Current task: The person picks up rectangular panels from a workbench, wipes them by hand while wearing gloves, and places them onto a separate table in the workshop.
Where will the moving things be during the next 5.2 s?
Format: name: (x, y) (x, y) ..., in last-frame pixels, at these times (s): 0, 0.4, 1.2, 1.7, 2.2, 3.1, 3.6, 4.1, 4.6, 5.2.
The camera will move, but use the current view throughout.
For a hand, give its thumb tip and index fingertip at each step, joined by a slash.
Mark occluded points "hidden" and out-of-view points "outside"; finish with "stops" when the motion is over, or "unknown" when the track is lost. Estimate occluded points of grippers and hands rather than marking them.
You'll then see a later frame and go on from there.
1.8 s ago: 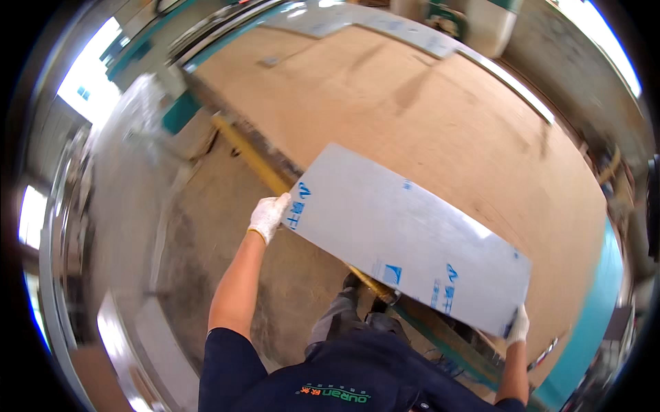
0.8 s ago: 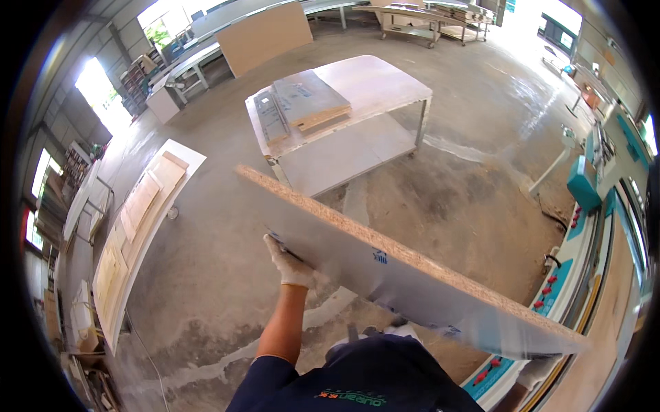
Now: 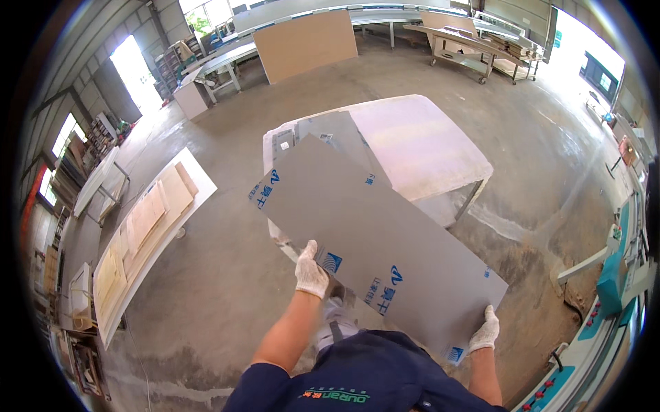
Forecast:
large gray panel with blue logos: (376, 242) (365, 196) (361, 183) (361, 183) hidden hidden hidden hidden hidden hidden
left hand: (311, 239)/(317, 233) (327, 184)/(329, 184) (322, 181)/(316, 167) (379, 318)/(391, 314) (450, 368)/(455, 362) unknown
right hand: (490, 304)/(481, 302) (439, 258)/(433, 255) (417, 318)/(415, 320) (392, 382)/(388, 383) outside unknown

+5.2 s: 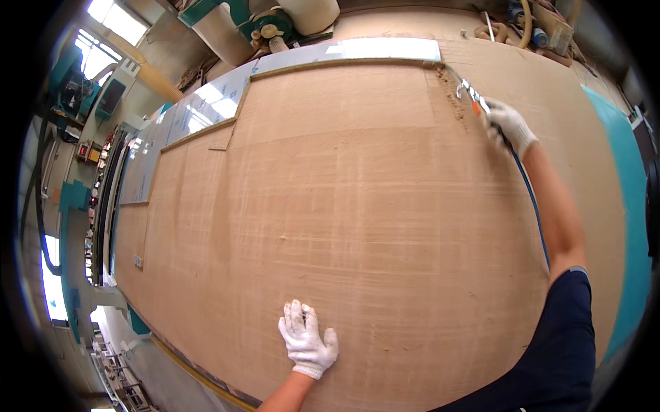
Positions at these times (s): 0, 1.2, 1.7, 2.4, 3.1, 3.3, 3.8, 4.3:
narrow gray panel with white label: (345, 50) (282, 134) (291, 149) (341, 246) (356, 322) (370, 320) (358, 314) (371, 329)
air blow gun with blue hose: (475, 98) (505, 230) (471, 355) (429, 398) outside outside (508, 382) (555, 354)
left hand: (327, 334)/(308, 308) (291, 238)/(245, 219) (311, 263)/(259, 237) (336, 366)/(291, 332) (279, 362)/(251, 336) (301, 371)/(274, 343) (357, 367)/(336, 324) (294, 362)/(259, 345)
right hand: (490, 122)/(479, 107) (522, 253)/(510, 227) (464, 381)/(458, 359) (453, 387)/(450, 391) outside (464, 411)/(459, 410) (513, 385)/(513, 379) (467, 317)/(480, 288)

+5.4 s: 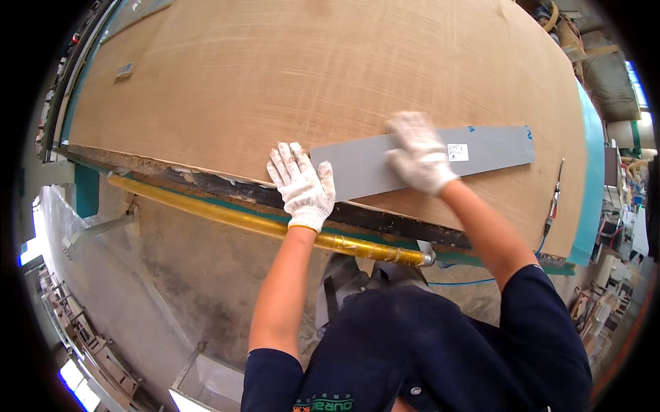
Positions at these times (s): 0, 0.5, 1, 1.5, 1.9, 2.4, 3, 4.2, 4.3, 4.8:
narrow gray panel with white label: (428, 158) (432, 159) (432, 158) (432, 158) (434, 160) (426, 160) (449, 155) (453, 155) (452, 153) (447, 168)
left hand: (325, 166)/(295, 141) (345, 131)/(315, 91) (358, 145)/(324, 97) (369, 177)/(345, 122) (358, 136)/(324, 92) (428, 184)/(418, 144) (331, 147)/(325, 123) (319, 158)/(321, 129) (345, 155)/(348, 122) (477, 178)/(478, 142)
right hand: (396, 152)/(395, 127) (396, 140)/(403, 115) unknown

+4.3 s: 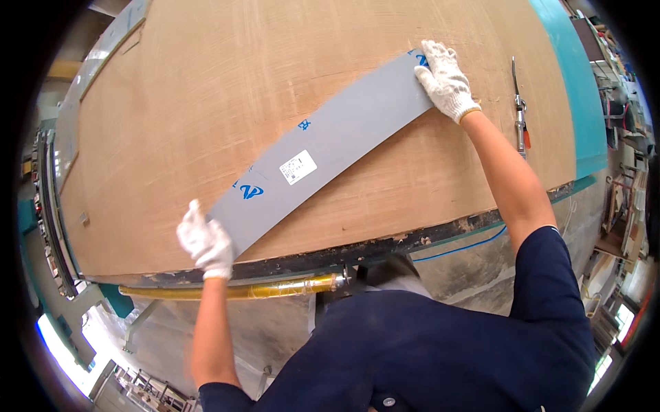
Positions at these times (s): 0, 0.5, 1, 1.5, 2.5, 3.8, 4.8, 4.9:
narrow gray panel with white label: (315, 154) (304, 184) (311, 179) (304, 181) (302, 191) (309, 184) (332, 202) (325, 203)
left hand: (220, 222)/(202, 199) (368, 160)/(343, 118) (347, 150)/(312, 115) (346, 146)/(319, 113) (343, 182)/(323, 135) (346, 200)/(327, 140) (320, 210)/(317, 162) (315, 195)/(316, 161)
right hand: (417, 69)/(429, 44) (387, 118)/(403, 69) (336, 157)/(328, 119) (404, 139)/(399, 96) (360, 139)/(373, 93) (371, 94)/(374, 47) (386, 194)/(395, 183) (387, 179)/(395, 171)

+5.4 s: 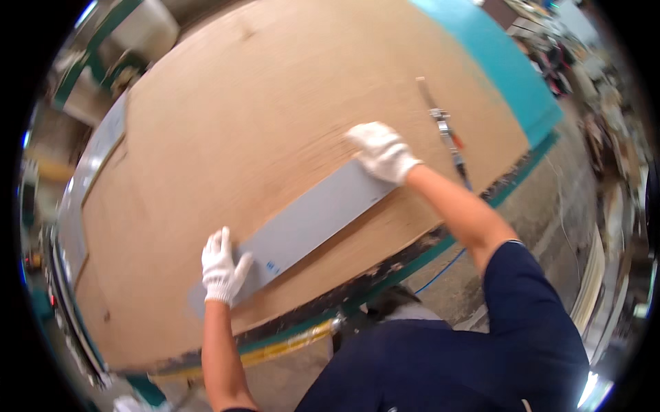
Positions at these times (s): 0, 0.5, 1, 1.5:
narrow gray panel with white label: (297, 232) (287, 244) (291, 243) (280, 248)
left hand: (243, 260)/(219, 234) (226, 271)/(201, 256) stops
right hand: (354, 156)/(349, 141) (240, 284)/(225, 250) (255, 270)/(246, 235) (313, 217)/(326, 172)

